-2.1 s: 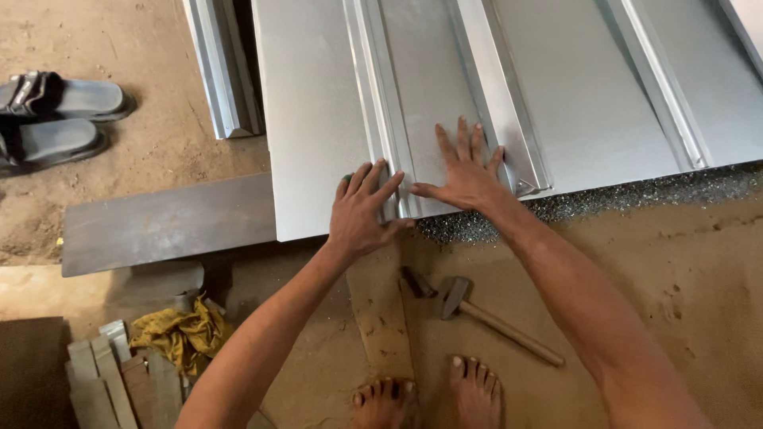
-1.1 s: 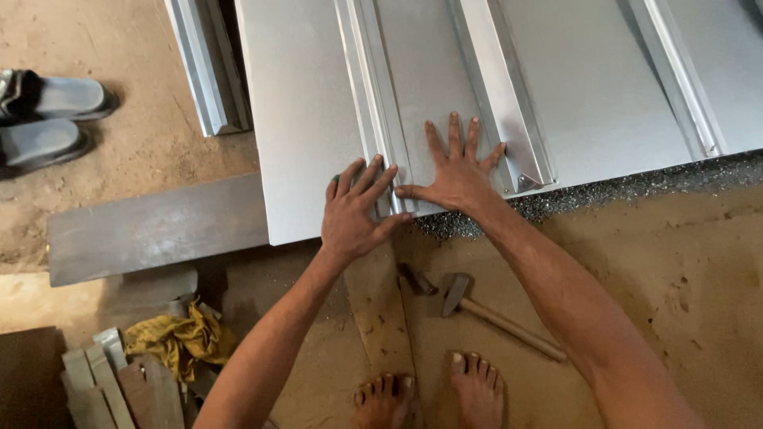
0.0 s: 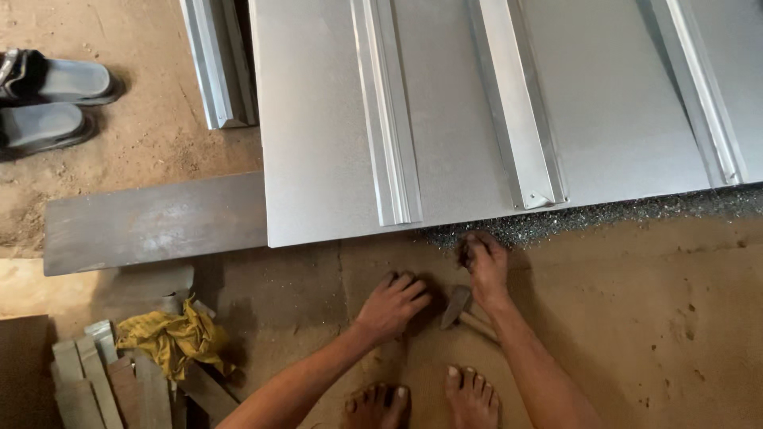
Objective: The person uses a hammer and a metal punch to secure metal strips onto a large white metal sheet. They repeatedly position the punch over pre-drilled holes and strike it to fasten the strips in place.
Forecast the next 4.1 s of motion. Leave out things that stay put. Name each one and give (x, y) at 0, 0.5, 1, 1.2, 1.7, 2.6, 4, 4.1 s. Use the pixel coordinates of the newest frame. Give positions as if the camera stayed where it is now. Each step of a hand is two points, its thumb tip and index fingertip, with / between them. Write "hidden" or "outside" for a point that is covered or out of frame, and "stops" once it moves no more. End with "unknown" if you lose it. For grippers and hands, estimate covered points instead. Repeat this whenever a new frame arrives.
wooden-handled hammer: (475, 323) (475, 323) (475, 323) (475, 323) (488, 335) (550, 252) (488, 321) (488, 321)
short steel punch: (417, 298) hidden hidden hidden (382, 177) (419, 208) (325, 254) (325, 253)
left hand: (408, 307)/(428, 290) (389, 237)/(396, 204) (385, 219)/(398, 194) (385, 217)/(400, 194) (421, 190)/(408, 154) (432, 226)/(434, 203) (351, 236)/(360, 246) (350, 236)/(359, 244)
right hand: (471, 234)/(465, 233) (426, 243)/(424, 236) (427, 231)/(428, 222) (428, 230)/(426, 224) (490, 348)/(503, 341) (502, 272)/(507, 292) (404, 255)/(403, 246) (397, 246)/(396, 239)

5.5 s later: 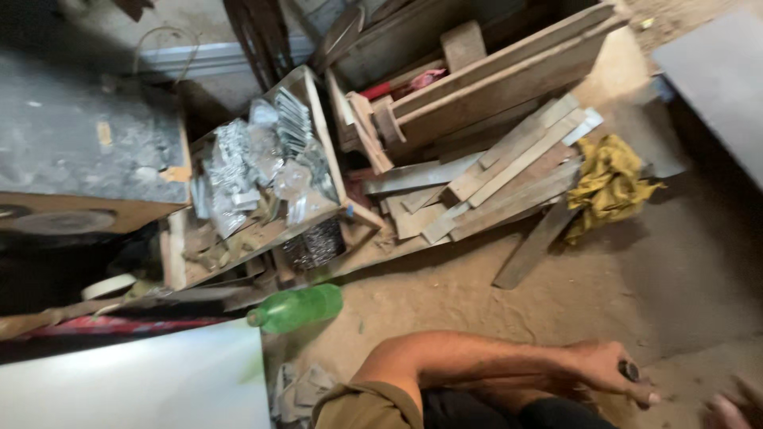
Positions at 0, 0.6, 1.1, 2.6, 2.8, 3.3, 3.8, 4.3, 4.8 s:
short steel punch: (628, 371) outside outside outside outside outside outside outside outside
left hand: (651, 400)/(633, 403) outside outside outside outside outside outside outside outside
right hand: (697, 353)/(710, 352) outside outside outside outside outside outside outside outside

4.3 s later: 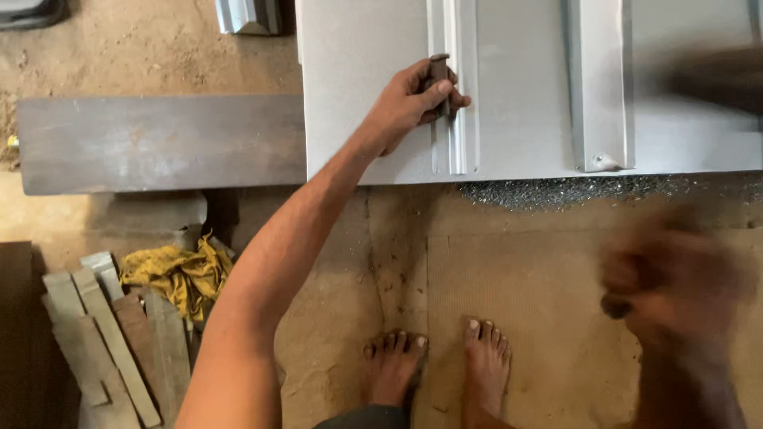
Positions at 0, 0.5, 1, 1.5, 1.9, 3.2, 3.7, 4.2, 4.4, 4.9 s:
wooden-handled hammer: (703, 125) (531, 234) (552, 291) (708, 274) (711, 295) stops
short steel punch: (440, 83) (518, 14) (508, 26) (542, 315) hidden (646, 252) (646, 252) (601, 258) (590, 247) hidden
left hand: (447, 85)/(453, 83) (517, 26)/(525, 13) (495, 35)/(509, 28) (547, 341)/(514, 331) (504, 284)/(488, 278) (657, 113)/(593, 27) (663, 113)/(588, 32) (601, 279)/(606, 256) (600, 243)/(589, 239) (674, 155)/(712, 129)
right hand: (602, 241)/(586, 236) (528, 253)/(530, 238) (550, 300)/(553, 299) (716, 255)/(706, 251) outside (760, 127)/outside (734, 130)/outside (680, 191)/(683, 182) (699, 177)/(690, 173) (701, 191)/(699, 182)

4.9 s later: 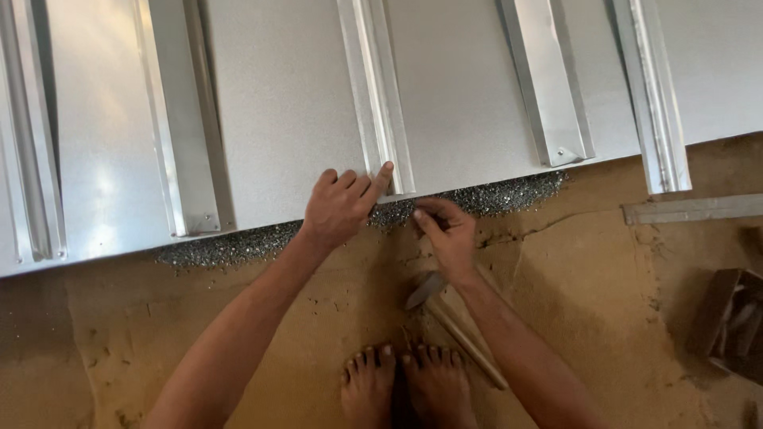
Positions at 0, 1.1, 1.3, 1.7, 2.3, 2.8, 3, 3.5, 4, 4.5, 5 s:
wooden-handled hammer: (454, 329) (468, 299) (545, 283) (453, 197) (488, 171) (465, 260) (455, 277) stops
short steel punch: hidden (413, 146) (413, 169) (403, 173) (380, 124) (376, 126) (351, 216) (309, 222) (327, 241) (409, 47) (404, 42)
left hand: (373, 184)/(391, 156) (423, 155)/(431, 136) (425, 182)/(425, 166) (427, 191)/(424, 174) (379, 117)/(385, 111) (378, 115)/(383, 116) (378, 207)/(374, 209) (334, 208)/(345, 214) (355, 232)/(358, 242) (392, 43)/(409, 30) (393, 55)/(405, 37)
right hand: (420, 214)/(419, 205) (466, 306)/(462, 290) (513, 277)/(502, 269) (473, 218)/(475, 213) (487, 200)/(488, 206) (489, 259)/(488, 254) (449, 227)/(446, 225) (389, 203)/(388, 198) (447, 252)/(448, 243) (452, 281)/(459, 262) (452, 282)/(461, 264)

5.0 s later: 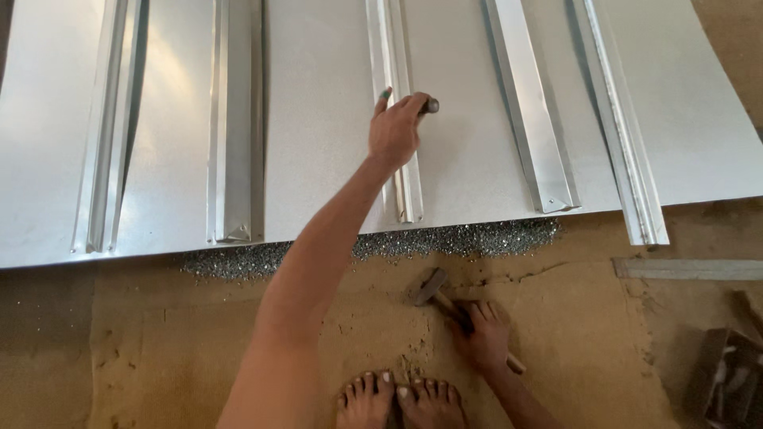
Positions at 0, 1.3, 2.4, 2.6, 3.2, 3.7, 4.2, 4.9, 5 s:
wooden-handled hammer: (454, 312) (453, 211) (609, 273) (462, 265) (454, 271) (640, 333) (633, 342) stops
short steel punch: (426, 106) (391, 214) (396, 146) (393, 139) (394, 153) (485, 222) (515, 269) (550, 324) (572, 313)
narrow ribbed metal strip: (619, 119) (619, 119) (619, 119) (619, 119) (619, 119) (619, 119) (630, 91) (609, 124) (609, 124)
left hand: (415, 115)/(426, 103) (395, 219)/(404, 212) (398, 165)/(386, 154) (393, 154)/(398, 116) (391, 171)/(413, 122) (485, 257)/(482, 230) (488, 371)/(472, 352) (549, 337)/(532, 316) (566, 332)/(546, 306)
right hand: (454, 320)/(462, 303) (463, 247)/(470, 271) (445, 257)/(448, 265) (456, 281)/(460, 293) (454, 289)/(466, 293) (654, 300)/(682, 279) (621, 174)/(618, 150) (526, 235)/(526, 220) (518, 225)/(519, 216)

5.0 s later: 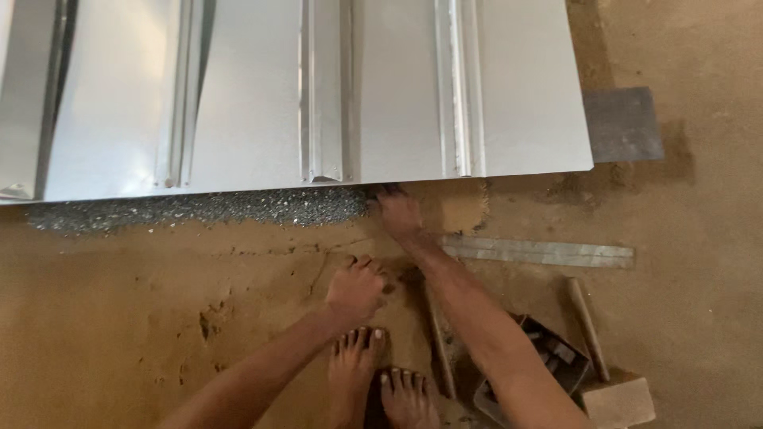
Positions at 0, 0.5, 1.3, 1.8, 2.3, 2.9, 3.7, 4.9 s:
wooden-handled hammer: (434, 325) (434, 325) (434, 325) (434, 325) (434, 311) (480, 316) (617, 182) (479, 186)
short steel punch: (384, 286) (375, 279) (375, 279) (375, 279) (375, 279) (401, 240) (457, 145) (456, 118)
narrow ribbed metal strip: (459, 86) (457, 76) (464, 85) (468, 101) (462, 89) stops
left hand: (383, 304)/(376, 278) (453, 122)/(374, 57) (458, 136)/(390, 74) (423, 172)/(446, 158) (410, 201)/(439, 180) (406, 246)/(419, 234) (461, 177)/(473, 164) (465, 126)/(468, 123)
right hand: (365, 195)/(371, 186) (452, 220)/(448, 220) (466, 196)/(464, 193) (454, 190)/(453, 183) (443, 328)/(457, 298) (476, 331)/(497, 321) (580, 211)/(557, 225) (494, 216)/(493, 226)

